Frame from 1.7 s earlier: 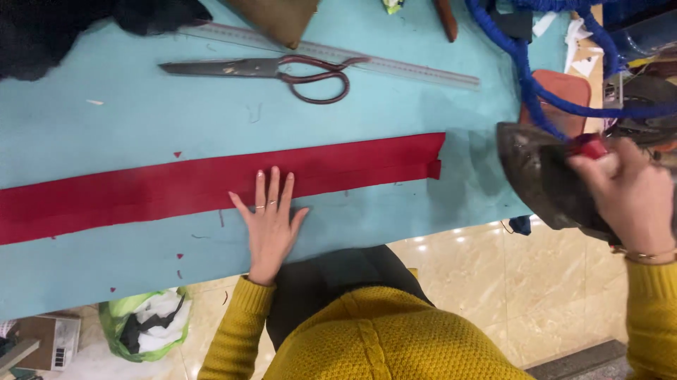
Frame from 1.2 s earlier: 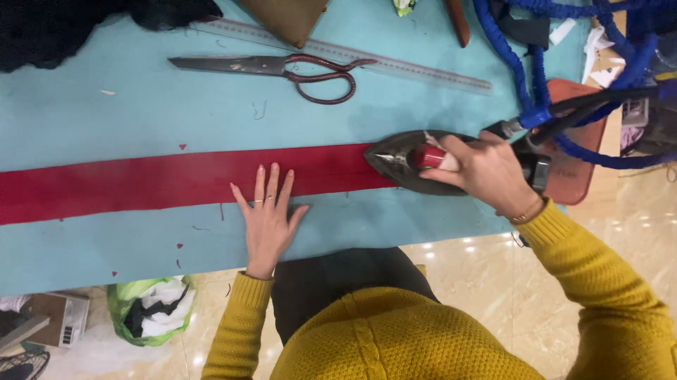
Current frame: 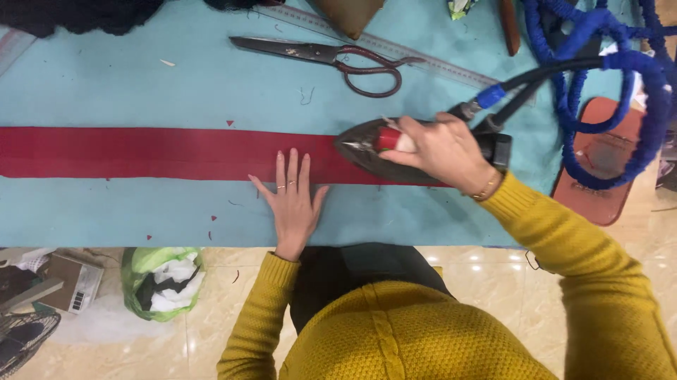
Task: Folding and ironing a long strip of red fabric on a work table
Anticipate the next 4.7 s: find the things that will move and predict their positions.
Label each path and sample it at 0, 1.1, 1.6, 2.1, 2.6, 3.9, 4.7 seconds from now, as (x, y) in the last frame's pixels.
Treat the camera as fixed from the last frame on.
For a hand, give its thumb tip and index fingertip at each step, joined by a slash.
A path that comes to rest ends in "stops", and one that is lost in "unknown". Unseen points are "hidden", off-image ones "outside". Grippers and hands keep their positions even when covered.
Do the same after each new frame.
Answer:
steam iron with red handle: (413, 151) (401, 166) (266, 164) (331, 200) (279, 172) (346, 193) (354, 187)
left hand: (329, 183)/(309, 154) (224, 197)/(193, 176) (219, 199)/(190, 178) (220, 201)/(193, 176) (185, 197)/(149, 173) (234, 163)/(228, 163) (252, 173)/(251, 169)
right hand: (382, 158)/(407, 136) (373, 174)/(396, 151) (235, 175)/(256, 148) (308, 219)/(328, 197) (249, 181)/(272, 156) (328, 203)/(354, 176) (335, 195)/(358, 173)

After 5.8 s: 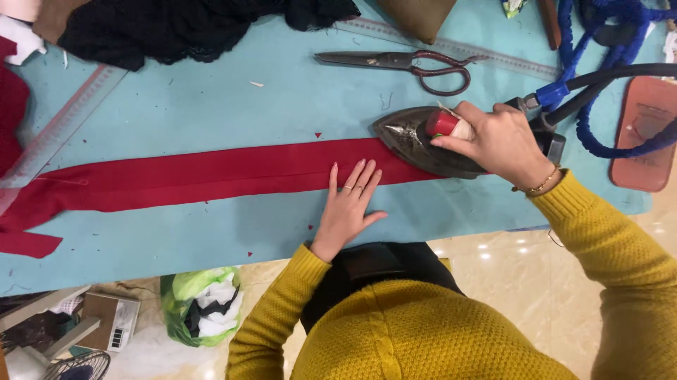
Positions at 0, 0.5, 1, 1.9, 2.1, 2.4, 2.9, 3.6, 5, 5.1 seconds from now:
steam iron with red handle: (455, 142) (434, 158) (363, 164) (396, 179) (440, 180) (506, 184) (646, 186) outside outside outside
left hand: (391, 216)/(382, 171) (357, 202)/(339, 167) (289, 203)/(255, 177) (265, 200)/(240, 184) (269, 200)/(240, 184) (362, 187)/(341, 159) (438, 185)/(428, 152) (560, 174)/(569, 136) (483, 196)/(462, 163) (482, 196)/(460, 163)
right hand: (440, 142)/(463, 122) (415, 168)/(435, 145) (340, 178)/(360, 150) (378, 203)/(394, 175) (423, 209)/(437, 180) (485, 215)/(495, 190) (640, 181)/(640, 175) outside outside (674, 156)/outside

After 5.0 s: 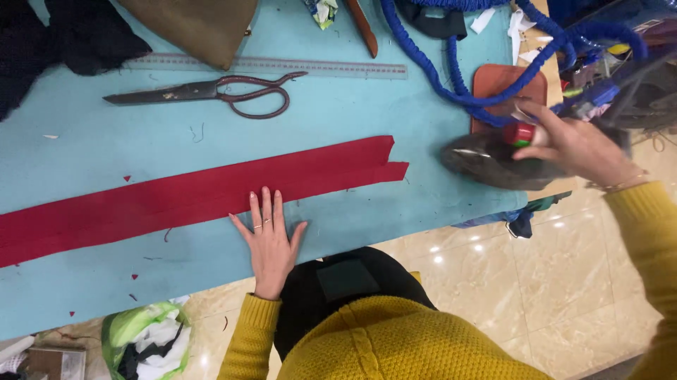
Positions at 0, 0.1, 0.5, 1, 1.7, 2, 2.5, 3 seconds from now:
steam iron with red handle: (524, 156) (494, 155) (403, 155) (404, 150) (429, 164) (476, 175) (522, 158) (514, 162)
left hand: (307, 222)/(276, 191) (306, 222)/(275, 191) (305, 222)/(274, 193) (302, 221)/(271, 193) (305, 221)/(279, 194) (347, 215)/(334, 178) (399, 179)/(392, 134) (366, 212)/(358, 170)
right hand: (519, 159)/(518, 109) (493, 155)/(495, 116) (383, 156)/(396, 135) (389, 165)/(398, 141) (409, 190)/(411, 159) (454, 193)/(451, 168) (519, 163)/(517, 140) (285, 117)/(272, 92)

